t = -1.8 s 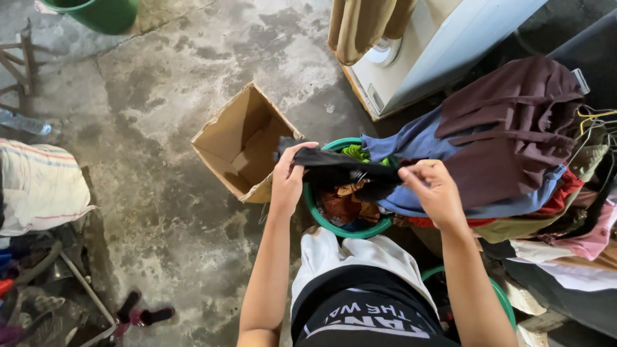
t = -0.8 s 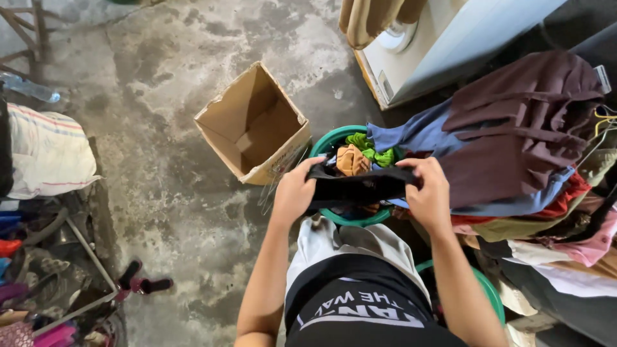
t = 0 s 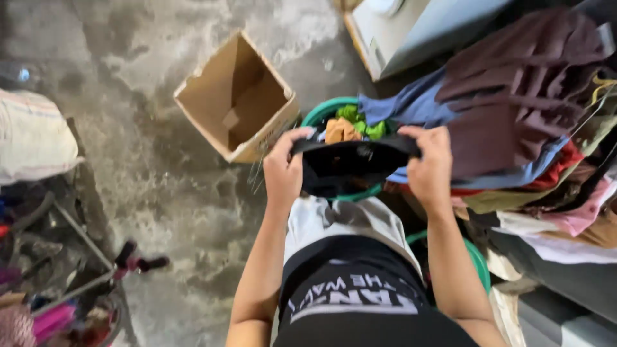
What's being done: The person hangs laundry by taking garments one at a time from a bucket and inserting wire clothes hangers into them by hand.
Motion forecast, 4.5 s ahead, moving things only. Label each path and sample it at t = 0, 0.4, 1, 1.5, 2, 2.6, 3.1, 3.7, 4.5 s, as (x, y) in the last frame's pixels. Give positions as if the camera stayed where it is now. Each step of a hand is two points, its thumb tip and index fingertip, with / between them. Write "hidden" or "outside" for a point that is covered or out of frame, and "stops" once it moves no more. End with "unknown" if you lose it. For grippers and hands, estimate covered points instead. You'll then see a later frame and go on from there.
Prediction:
black T-shirt with yellow logo: (351, 166) (334, 172) (338, 182) (324, 178) (309, 159) (312, 153) (297, 162) (301, 161) (300, 138)
silver wire hanger: hidden hidden (280, 162) (280, 162) (280, 162) (280, 162) (285, 156) (301, 154) (329, 166)
silver wire hanger: hidden hidden hidden hidden hidden (267, 143) (274, 144) (292, 141) (327, 157)
left hand: (297, 152)/(306, 131) (285, 179)/(288, 151) (298, 206)/(297, 190) (302, 203)/(301, 192) (298, 180)/(299, 175) (288, 176)/(276, 172) (276, 174)/(258, 167) (280, 179)/(271, 171) (304, 149)/(304, 146)
right hand: (419, 158)/(406, 132) (393, 175)/(374, 154) (383, 176)/(378, 160) (358, 167)/(361, 159) (332, 154)/(336, 144) (277, 146)/(270, 134) (284, 138)/(275, 137) (293, 132)/(287, 130) (324, 147)/(322, 145)

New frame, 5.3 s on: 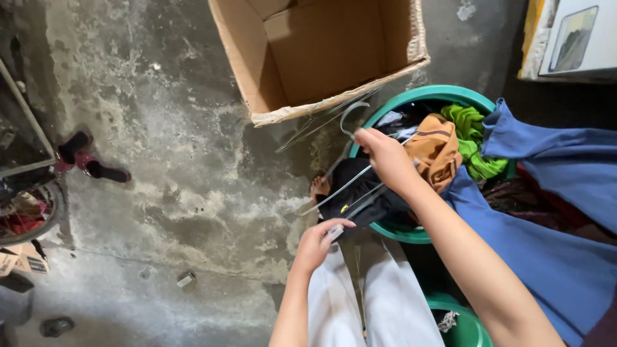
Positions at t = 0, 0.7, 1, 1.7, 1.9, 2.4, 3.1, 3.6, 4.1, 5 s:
black T-shirt with yellow logo: (364, 193) (353, 187) (365, 172) (405, 313) outside (409, 328) outside outside outside outside
silver wire hanger: (366, 196) (352, 176) (366, 166) (401, 261) (429, 301) outside outside outside outside (595, 333)
silver wire hanger: (355, 175) (350, 144) (341, 126) (341, 126) (341, 126) (341, 126) (341, 126) hidden hidden hidden
left hand: (339, 231)/(350, 225) (326, 212)/(334, 206) (338, 211)/(345, 207) (389, 328)/(383, 285) (375, 342)/(385, 329) (382, 306)/(379, 290) outside outside outside outside
right hand: (374, 154)/(357, 140) (356, 119)/(357, 109) (368, 191)/(368, 168) outside outside outside outside outside outside outside/(513, 328)

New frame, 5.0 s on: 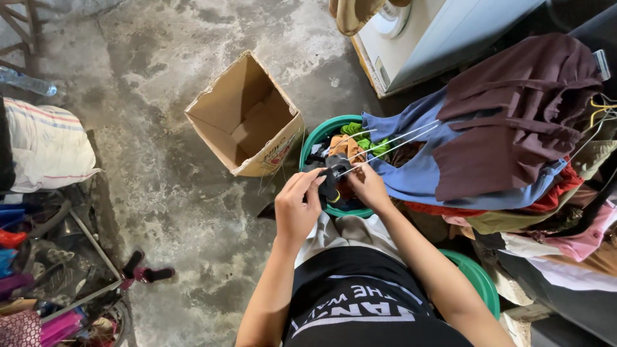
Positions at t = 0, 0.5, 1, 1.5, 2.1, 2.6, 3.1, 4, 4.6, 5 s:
black T-shirt with yellow logo: (332, 175) (330, 178) (334, 179) (339, 177) (331, 180) (329, 189) (333, 184) (330, 176) (330, 185) (329, 178)
silver wire hanger: (376, 151) (339, 166) (341, 169) (340, 173) (328, 177) (326, 174) (332, 171) (337, 173) (335, 175) (340, 168)
left hand: (318, 177)/(319, 169) (271, 181)/(272, 174) (272, 179)/(275, 170) (290, 186)/(298, 175) (279, 189)/(281, 181) (276, 181)/(280, 172) (268, 179)/(266, 177) (288, 184)/(284, 181) (294, 182)/(289, 172) (254, 177)/(254, 168)
right hand: (350, 176)/(352, 171) (392, 147)/(386, 152) (406, 158)/(406, 155) (391, 160)/(394, 156) (377, 178)/(374, 158) (373, 181)/(367, 169) (395, 170)/(385, 157) (384, 169)/(385, 153) (379, 181)/(365, 172) (413, 178)/(400, 165)

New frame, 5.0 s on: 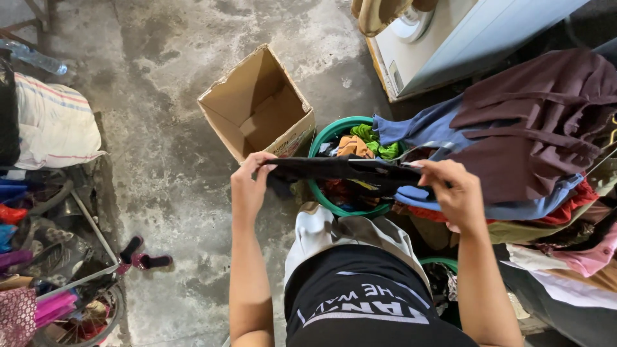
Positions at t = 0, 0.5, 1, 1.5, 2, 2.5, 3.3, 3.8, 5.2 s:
black T-shirt with yellow logo: (342, 172) (346, 173) (366, 181) (380, 144) (398, 165) (460, 152) (548, 137) (471, 142) (471, 142)
silver wire hanger: (355, 162) (355, 162) (370, 171) (376, 143) (402, 158) (456, 138) (552, 143) (586, 127) (586, 127)
orange garment with brown stripes: (354, 147) (354, 147) (354, 147) (354, 147) (354, 147) (354, 147) (354, 147) (354, 147) (341, 152)
left hand: (269, 165)/(269, 156) (285, 155)/(286, 149) (325, 174)/(321, 173) (353, 180)/(363, 173) (389, 172)/(397, 145) (500, 126)/(518, 101) (591, 156)/outside (428, 184)/(421, 159) (314, 187)/(309, 182)
right hand: (430, 176)/(419, 163) (413, 179)/(403, 168) (420, 176)/(424, 165) (372, 188)/(378, 165) (435, 184)/(433, 174) (506, 170)/(521, 149) (599, 156)/outside (451, 184)/(449, 167) (343, 177)/(349, 177)

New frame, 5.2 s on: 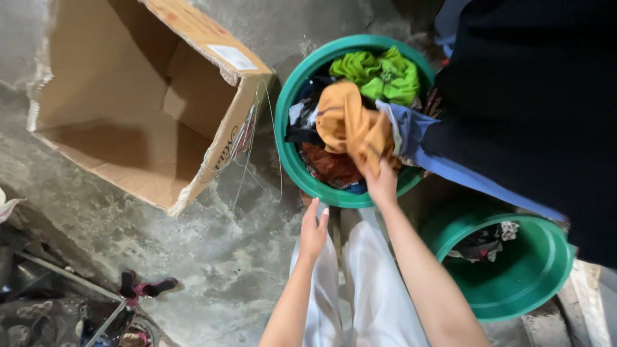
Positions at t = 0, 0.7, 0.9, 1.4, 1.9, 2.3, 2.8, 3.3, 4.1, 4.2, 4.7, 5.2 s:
orange garment with brown stripes: (353, 125) (371, 261) (398, 269) (443, 320) outside outside outside outside outside outside outside outside
left hand: (326, 210)/(316, 196) (337, 247)/(345, 237) (337, 273)/(344, 251) (308, 302)/(320, 288) outside outside outside outside outside outside outside outside
right hand: (366, 167)/(374, 160) (421, 334)/(420, 315) outside outside outside outside outside unknown

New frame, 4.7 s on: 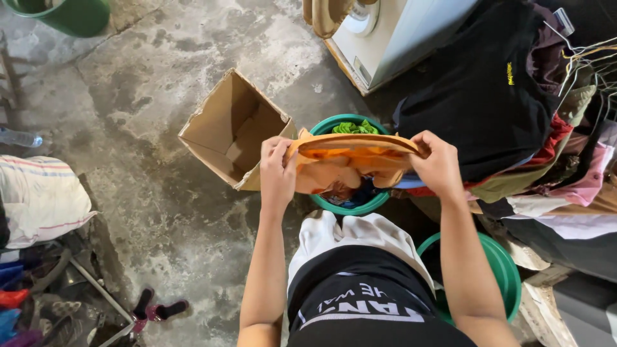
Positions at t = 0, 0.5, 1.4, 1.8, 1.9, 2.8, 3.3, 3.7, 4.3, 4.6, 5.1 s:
orange garment with brown stripes: (351, 161) (349, 165) (358, 166) (348, 155) (340, 180) (341, 179) (340, 186) (355, 176) (337, 187) (339, 181) (336, 181)
left hand: (294, 151)/(293, 144) (307, 149)/(298, 125) (342, 190)/(344, 166) (345, 172)/(342, 174) (345, 171)/(343, 175) (341, 185)/(338, 180) (345, 189)/(345, 186) (348, 188)/(347, 188) (338, 191)/(337, 187) (332, 194)/(332, 190) (335, 201)/(335, 188)
right hand: (408, 152)/(410, 144) (396, 146)/(397, 133) (408, 135)/(402, 130) (355, 173)/(361, 144) (351, 186)/(349, 169) (371, 178)/(369, 171) (367, 186)/(368, 181) (359, 189)/(362, 183) (344, 199)/(346, 179) (341, 200)/(342, 182) (344, 206)/(344, 182)

